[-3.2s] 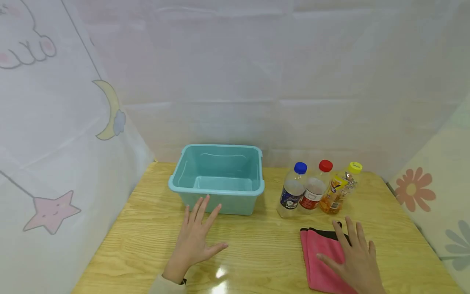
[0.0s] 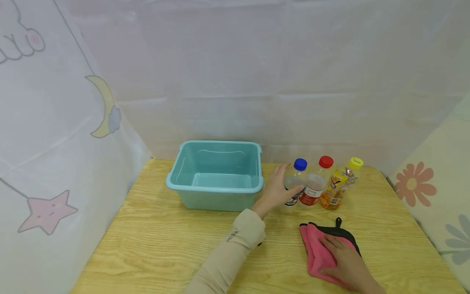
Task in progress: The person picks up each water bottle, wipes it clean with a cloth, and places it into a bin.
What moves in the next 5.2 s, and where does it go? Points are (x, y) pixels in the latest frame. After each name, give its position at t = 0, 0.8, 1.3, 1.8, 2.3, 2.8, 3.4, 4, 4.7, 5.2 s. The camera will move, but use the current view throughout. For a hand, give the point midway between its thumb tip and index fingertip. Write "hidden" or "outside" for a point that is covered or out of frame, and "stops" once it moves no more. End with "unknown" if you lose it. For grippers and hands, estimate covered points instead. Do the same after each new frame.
clear bottle with blue cap: (293, 187) (293, 187) (291, 189) (286, 196) (280, 203) (276, 210) (270, 219) (267, 222) (267, 224) (269, 227)
pink cloth with black trim: (327, 253) (327, 249) (328, 243) (334, 243) (335, 237) (338, 230) (335, 225) (330, 223) (317, 219) (307, 217)
left hand: (303, 174) (303, 176) (301, 179) (296, 185) (289, 193) (284, 201) (278, 210) (275, 213) (271, 211) (274, 214)
right hand: (324, 256) (327, 249) (336, 244) (341, 241) (342, 235) (349, 231) (343, 228) (338, 226) (325, 221) (314, 221)

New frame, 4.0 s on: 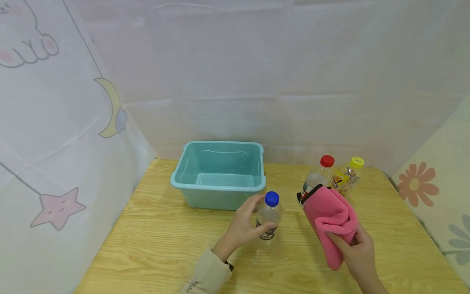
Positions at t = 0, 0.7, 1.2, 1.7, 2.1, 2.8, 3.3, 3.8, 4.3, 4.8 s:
pink cloth with black trim: (330, 220) (317, 216) (307, 215) (302, 217) (299, 219) (295, 225) (292, 229) (290, 235) (289, 236) (293, 233)
right hand: (339, 224) (325, 219) (315, 219) (307, 219) (303, 221) (299, 227) (293, 232) (292, 232) (292, 233) (298, 232)

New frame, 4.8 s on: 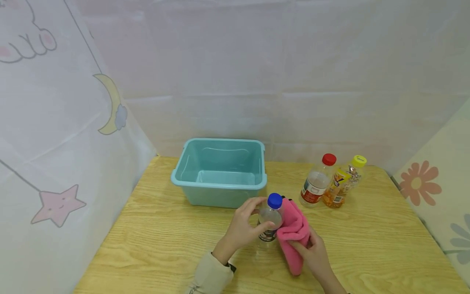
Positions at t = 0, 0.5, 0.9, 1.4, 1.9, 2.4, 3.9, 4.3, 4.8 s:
pink cloth with black trim: (294, 231) (300, 223) (302, 220) (300, 218) (297, 220) (294, 224) (288, 237) (289, 237) (293, 230)
right hand: (298, 231) (306, 226) (307, 223) (304, 221) (301, 223) (296, 227) (289, 236) (291, 236) (298, 231)

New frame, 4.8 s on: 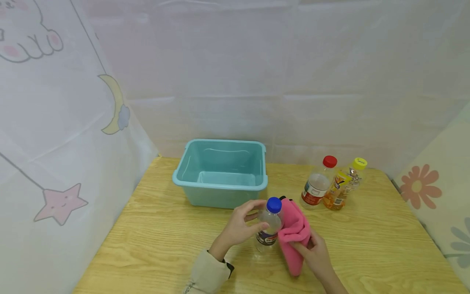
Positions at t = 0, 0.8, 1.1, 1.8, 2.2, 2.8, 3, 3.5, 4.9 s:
pink cloth with black trim: (294, 231) (300, 224) (301, 222) (299, 222) (297, 223) (294, 227) (294, 230) (291, 237) (297, 230)
right hand: (298, 233) (307, 224) (309, 220) (306, 220) (302, 221) (298, 225) (296, 229) (292, 231) (304, 230)

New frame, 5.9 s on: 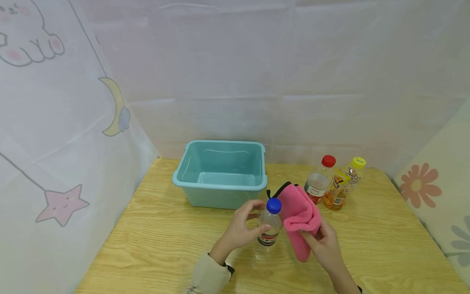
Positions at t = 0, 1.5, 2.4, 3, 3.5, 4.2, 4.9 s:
pink cloth with black trim: (300, 218) (292, 228) (289, 235) (293, 231) (297, 225) (298, 216) (295, 215)
right hand: (307, 218) (294, 228) (290, 230) (297, 228) (305, 224) (307, 218) (303, 217)

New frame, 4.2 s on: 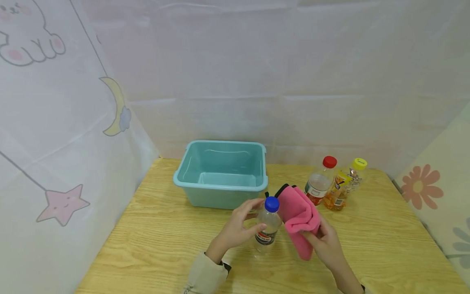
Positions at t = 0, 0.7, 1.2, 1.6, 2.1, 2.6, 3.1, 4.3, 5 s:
pink cloth with black trim: (299, 217) (296, 217) (294, 216) (293, 219) (292, 222) (290, 225) (288, 231) (290, 230) (296, 222)
right hand: (308, 219) (304, 218) (300, 217) (297, 218) (296, 222) (294, 224) (290, 229) (297, 226) (302, 220)

